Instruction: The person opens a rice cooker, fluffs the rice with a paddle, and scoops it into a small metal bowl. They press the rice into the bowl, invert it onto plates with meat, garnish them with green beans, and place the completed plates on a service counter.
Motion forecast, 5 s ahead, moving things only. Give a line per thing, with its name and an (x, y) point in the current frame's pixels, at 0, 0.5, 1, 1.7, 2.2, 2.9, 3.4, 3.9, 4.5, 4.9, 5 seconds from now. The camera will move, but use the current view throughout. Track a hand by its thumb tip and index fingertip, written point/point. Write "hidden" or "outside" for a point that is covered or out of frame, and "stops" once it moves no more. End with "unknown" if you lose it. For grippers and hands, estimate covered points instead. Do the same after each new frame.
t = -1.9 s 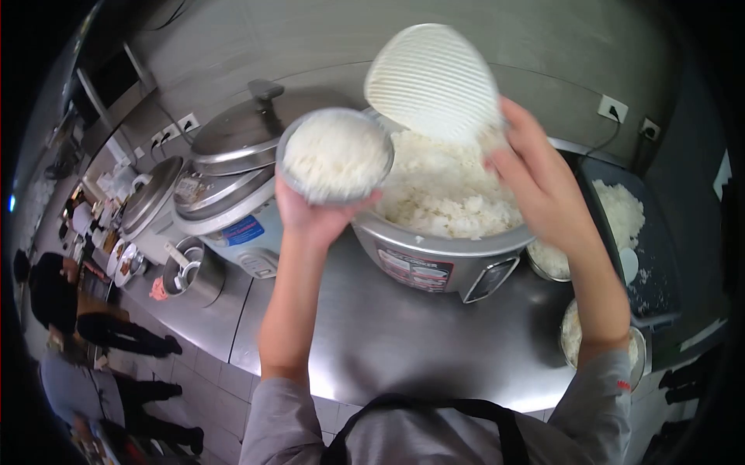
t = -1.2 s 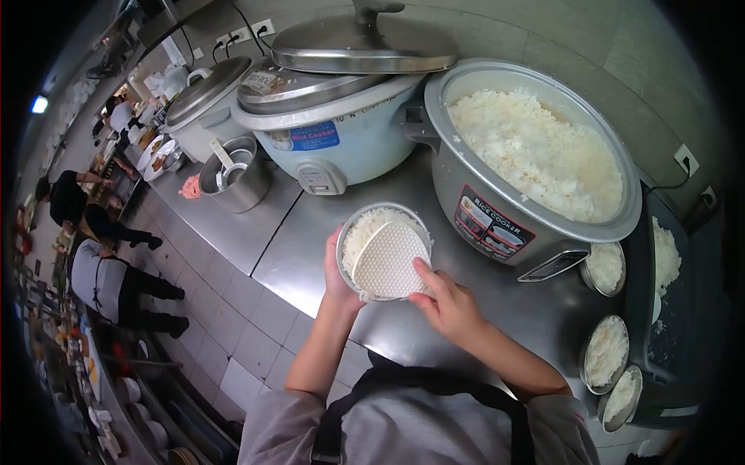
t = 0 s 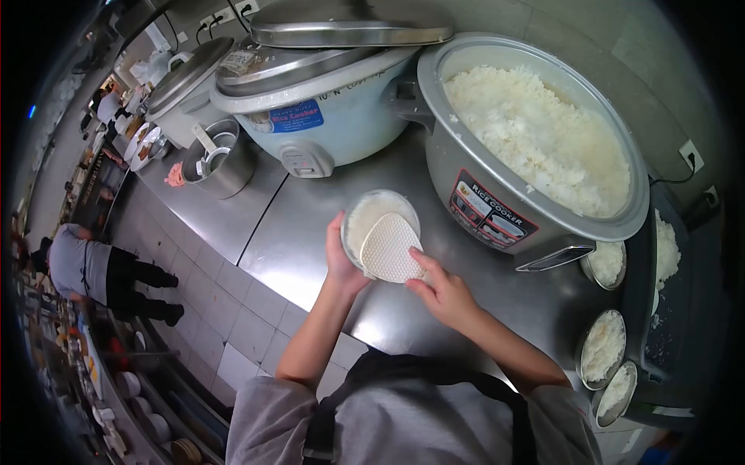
small metal rice mold bowl: (381, 232) (379, 255) (235, 303) (122, 250) (100, 211) (120, 145) (132, 145) (131, 145) (110, 140) (113, 162) (116, 161)
white plastic rice paddle: (395, 251) (381, 246) (238, 278) (157, 200) (119, 164) (132, 141) (135, 137) (130, 132) (130, 136) (125, 143) (123, 135)
left hand: (340, 211)/(380, 199) (336, 232)/(375, 222) (206, 299)/(222, 278) (114, 256)/(122, 240) (91, 216)/(99, 204) (113, 141)/(122, 137) (132, 151)/(134, 138) (130, 153)/(130, 146) (108, 144)/(111, 141) (107, 160)/(115, 156) (111, 158)/(119, 156)
right hand: (412, 281)/(415, 248) (403, 275)/(400, 244) (253, 299)/(247, 269) (155, 208)/(162, 202) (121, 172)/(123, 166) (135, 141)/(136, 140) (135, 141)/(137, 137) (128, 140)/(130, 136) (128, 147)/(129, 145) stops

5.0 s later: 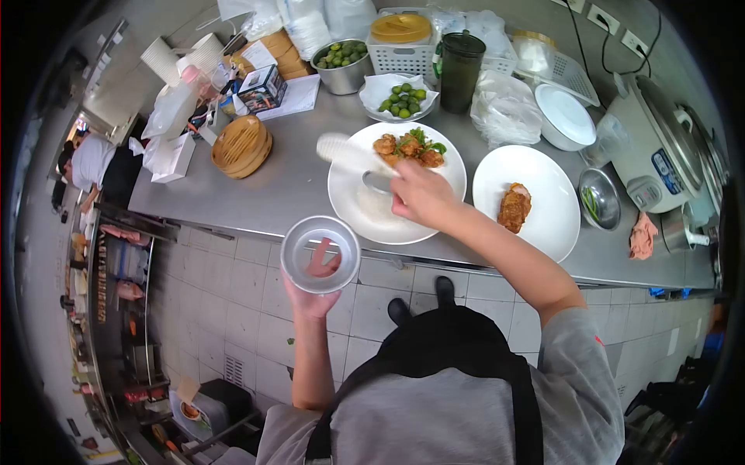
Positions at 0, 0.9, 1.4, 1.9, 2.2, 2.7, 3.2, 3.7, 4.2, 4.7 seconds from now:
small metal rice mold bowl: (320, 255) (666, 299) (702, 277) (713, 265) (715, 243) (711, 232) hidden hidden hidden hidden
white plastic rice paddle: (353, 156) (704, 289) (718, 299) hidden hidden hidden hidden hidden hidden (720, 198)
flat round metal mold insert: (378, 183) (668, 301) (703, 279) (712, 267) (714, 244) (710, 234) hidden hidden hidden hidden
left hand: (283, 250)/(326, 234) (670, 277)/(675, 293) (703, 262)/(705, 274) (714, 254)/(714, 261) (716, 235)/(715, 235) (714, 232)/(710, 224) unknown
right hand: (400, 200)/(404, 195) (690, 314)/(692, 305) (711, 314)/(715, 312) unknown

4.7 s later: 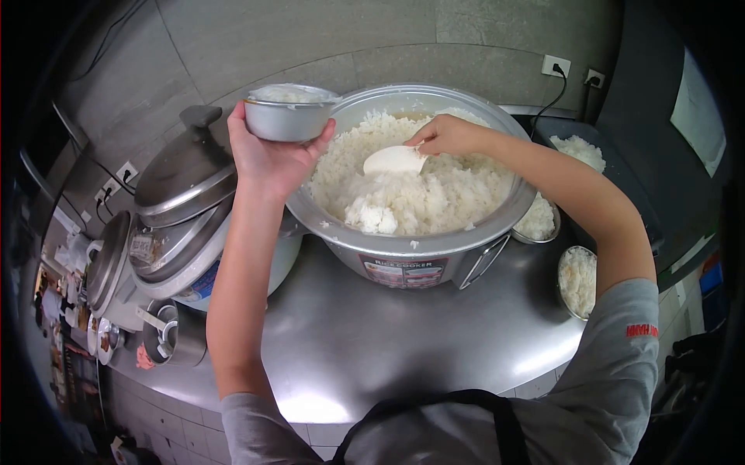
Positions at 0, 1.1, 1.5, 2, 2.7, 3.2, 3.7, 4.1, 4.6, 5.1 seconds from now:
small metal rice mold bowl: (290, 113) (364, 120) (365, 113) (353, 119) (339, 132) (333, 124) (301, 135) (295, 134) (304, 133) (355, 129)
white plastic rice paddle: (397, 160) (404, 74) (391, 89) (360, 85) (348, 103) (349, 106) (415, 99) (449, 189) (451, 167) (375, 83)
left hand: (249, 102)/(292, 90) (330, 87)/(363, 90) (327, 87)/(366, 90) (310, 101)/(360, 91) (292, 112)/(344, 90) (281, 115)/(322, 87) (259, 124)/(304, 101) (255, 120)/(298, 99) (261, 117)/(304, 99) (307, 109)/(355, 96)
right hand: (424, 149)/(409, 144) (429, 70)/(425, 74) (421, 100)/(416, 95) (428, 84)/(391, 72) (427, 126)/(387, 108) (404, 145)/(385, 110) (459, 110)/(437, 90) (474, 177)/(450, 173) (487, 150)/(463, 150) (426, 109)/(407, 76)

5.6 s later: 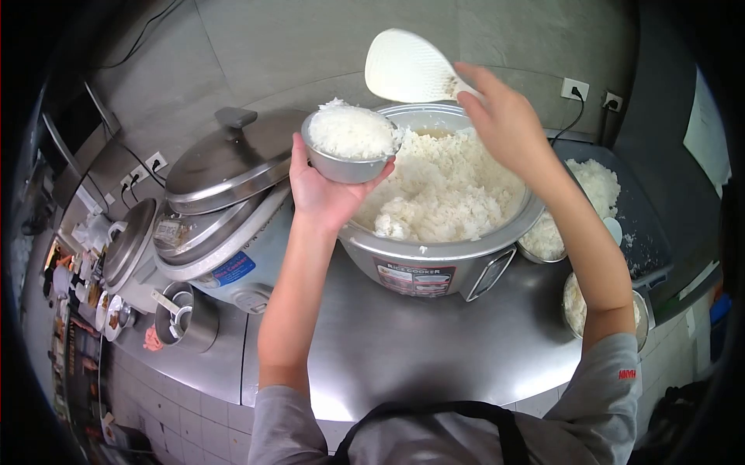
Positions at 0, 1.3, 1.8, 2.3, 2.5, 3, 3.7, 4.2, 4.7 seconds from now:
small metal rice mold bowl: (350, 146) (347, 146) (323, 157) (308, 331) (329, 348) (273, 403) (218, 450) (142, 423) (100, 342)
white plastic rice paddle: (413, 69) (415, 110) (359, 146) (333, 325) (325, 322) (339, 326) (225, 393) (167, 380) (136, 334)
left hand: (308, 130)/(351, 110) (309, 128)/(349, 112) (276, 161)/(309, 124) (263, 339)/(289, 311) (278, 351)/(313, 324) unknown
right hand: (452, 105)/(444, 72) (452, 107)/(449, 105) (402, 184)/(393, 169) (360, 340)/(350, 325) (353, 333)/(346, 324) (357, 354)/(344, 338) (230, 415)/(221, 405) (162, 391)/(161, 386) (128, 341)/(129, 338)

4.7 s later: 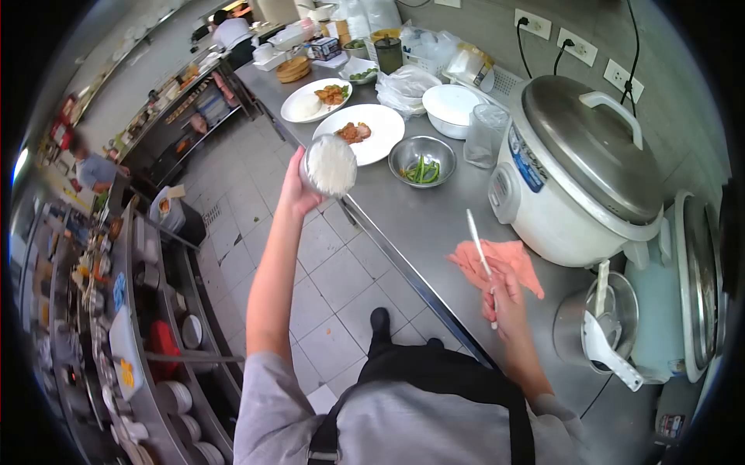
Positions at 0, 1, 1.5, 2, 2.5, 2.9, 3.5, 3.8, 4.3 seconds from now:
small metal rice mold bowl: (328, 166) (364, 139) (363, 121) (604, 318) (623, 313) stops
white plastic rice paddle: (478, 248) (421, 192) (486, 248) (615, 342) (631, 348) stops
left hand: (300, 146)/(330, 145) (369, 146)/(361, 141) (364, 117)/(359, 111) (604, 327)/(611, 314) (600, 345)/(615, 326) (466, 266)/(461, 250) (298, 228)/(297, 219) (298, 235)/(297, 229) (329, 214)/(329, 205)
right hand: (494, 274)/(485, 260) (418, 201)/(418, 193) (485, 280)/(501, 271) (643, 343)/(644, 336) (623, 438)/(612, 439) (544, 434)/(547, 432) (432, 163)/(420, 157) (435, 171)/(433, 169) (439, 175)/(441, 173)

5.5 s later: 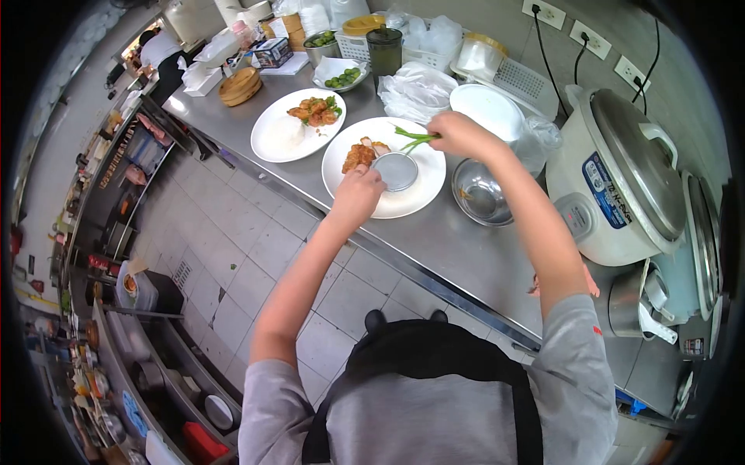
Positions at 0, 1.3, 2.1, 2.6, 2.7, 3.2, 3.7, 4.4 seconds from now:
flat round metal mold insert: (393, 171) (411, 260) hidden hidden hidden hidden hidden hidden
bunch of green beans: (416, 138) (399, 173) stops
pink cleaning cloth: (582, 282) (568, 283) (594, 292) (575, 290) (578, 300) stops
steel rice cooker lid with dark handle: (710, 232) (710, 232) (710, 232) (710, 232) (710, 232) (710, 232) (710, 232) (703, 214)
left hand: (378, 188)/(383, 183) (394, 257)/(399, 252) (595, 292)/(602, 276) (567, 277)/(556, 276) (571, 274)/(557, 276) (644, 399)/(647, 396) (666, 372)/(668, 368) (639, 376)/(636, 370)
right hand: (437, 141)/(436, 137) (564, 273)/(576, 276) (574, 298)/(577, 290) (569, 317)/(576, 305) (581, 337)/(587, 327) (615, 455)/(619, 453) unknown

